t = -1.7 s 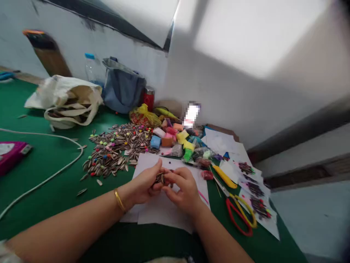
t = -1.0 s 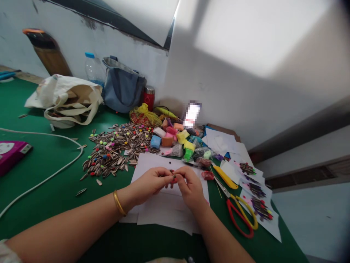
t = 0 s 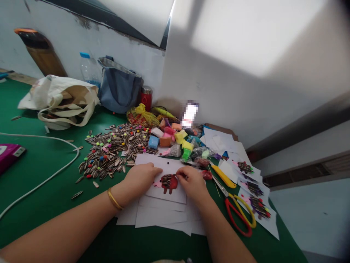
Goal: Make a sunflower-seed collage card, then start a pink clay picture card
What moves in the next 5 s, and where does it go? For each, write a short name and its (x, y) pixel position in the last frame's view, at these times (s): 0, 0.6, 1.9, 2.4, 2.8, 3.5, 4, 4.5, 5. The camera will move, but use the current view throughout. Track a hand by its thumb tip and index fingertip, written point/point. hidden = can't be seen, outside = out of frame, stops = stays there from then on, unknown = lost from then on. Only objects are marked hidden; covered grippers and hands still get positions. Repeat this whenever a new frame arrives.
left hand: (153, 175)/(162, 172) (154, 176)/(163, 172) (162, 167)/(165, 165) (164, 164)/(170, 186) (172, 173)/(166, 178) (159, 167)/(161, 168) (159, 170)/(161, 171) stops
right hand: (180, 175)/(176, 176) (178, 174)/(174, 175) (178, 172)/(173, 169) (164, 182)/(160, 177) (172, 178)/(171, 180) (180, 176)/(177, 176) (175, 178)/(173, 179) stops

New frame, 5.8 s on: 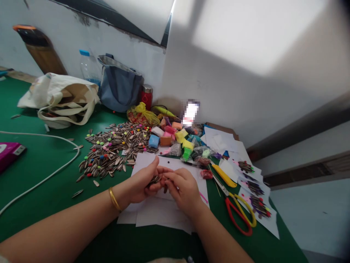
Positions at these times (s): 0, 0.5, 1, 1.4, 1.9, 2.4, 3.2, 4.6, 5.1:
left hand: (161, 157)/(173, 173) (167, 164)/(172, 187) (172, 178)/(168, 183) (161, 164)/(162, 166) (158, 170)/(160, 171) (158, 171)/(160, 173) (159, 168)/(160, 169) (174, 174)/(170, 185) (159, 167)/(160, 169)
right hand: (168, 181)/(163, 177) (168, 184)/(164, 187) (172, 180)/(171, 180) (181, 178)/(179, 180) (176, 179)/(175, 180) (176, 180)/(174, 181) (181, 173)/(178, 173) (174, 179)/(172, 179) (178, 180)/(177, 182)

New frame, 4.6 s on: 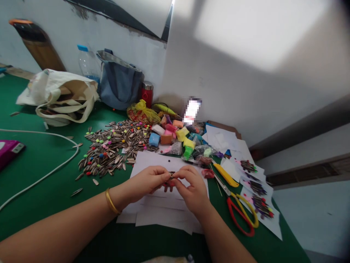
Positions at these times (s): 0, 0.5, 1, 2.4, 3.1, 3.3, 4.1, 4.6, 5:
striped sunflower seed: hidden hidden hidden hidden (175, 173) (177, 174) (172, 183) (171, 183) hidden
left hand: (175, 174)/(171, 185) (160, 166)/(161, 168) (159, 168)/(160, 170) (158, 158)/(170, 166) (166, 166)/(169, 170) (165, 165)/(165, 167) (159, 171)/(160, 170) (158, 171)/(160, 170) (154, 149)/(160, 158)
right hand: (174, 179)/(172, 178) (179, 179)/(178, 182) (176, 180)/(175, 183) (166, 186)/(164, 178) (181, 174)/(177, 173) (182, 173)/(181, 176) (175, 183)/(175, 184) (174, 184)/(174, 186) (176, 180)/(178, 182)

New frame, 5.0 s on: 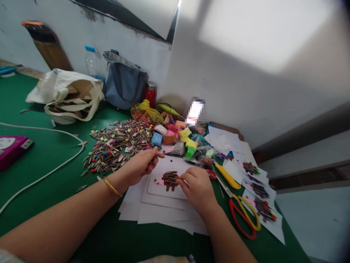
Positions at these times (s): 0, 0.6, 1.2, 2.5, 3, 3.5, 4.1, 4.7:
left hand: (157, 148)/(162, 157) (164, 156)/(173, 165) (177, 179)/(173, 185) (161, 166)/(162, 168) (160, 166)/(161, 169) (160, 167)/(162, 168) (159, 168)/(163, 167) (164, 159)/(165, 162)
right hand: (178, 179)/(180, 181) (179, 175)/(175, 170) (177, 179)/(173, 182) (182, 174)/(179, 174) (183, 174)/(179, 175) (183, 174)/(180, 176) (182, 175)/(179, 177) (185, 172)/(181, 170)

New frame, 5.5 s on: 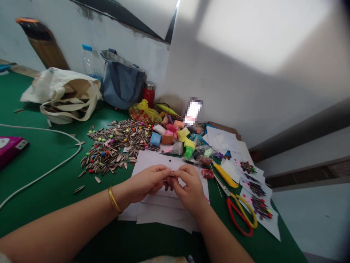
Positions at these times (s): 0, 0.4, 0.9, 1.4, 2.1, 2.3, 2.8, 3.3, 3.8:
handful of sunflower seeds: hidden (160, 179) (153, 170) (150, 165) stops
striped sunflower seed: hidden (174, 173) (182, 170) (177, 177) stops
left hand: (174, 168)/(172, 178) (171, 165)/(173, 176) (162, 158)/(164, 162) (159, 156)/(160, 159) stops
right hand: (173, 177)/(169, 176) (180, 174)/(174, 174) (185, 171)/(182, 170) (184, 179)/(178, 179) (181, 178)/(176, 177) stops

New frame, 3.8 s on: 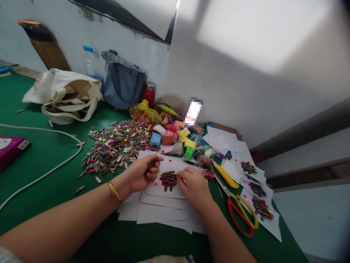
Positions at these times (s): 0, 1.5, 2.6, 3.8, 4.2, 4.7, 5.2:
handful of sunflower seeds: (151, 166) hidden hidden hidden (151, 170) (157, 182) hidden
left hand: (158, 156)/(161, 159) (168, 163)/(165, 166) (164, 161)/(162, 164) (163, 157)/(161, 160) (154, 151)/(162, 155) (163, 160)/(174, 166) (176, 178)/(172, 184)
right hand: (179, 177)/(175, 176) (186, 173)/(179, 166) (180, 180)/(178, 181) (184, 178)/(179, 177) (178, 177)/(174, 173) (168, 183)/(163, 182) (178, 179)/(169, 172)

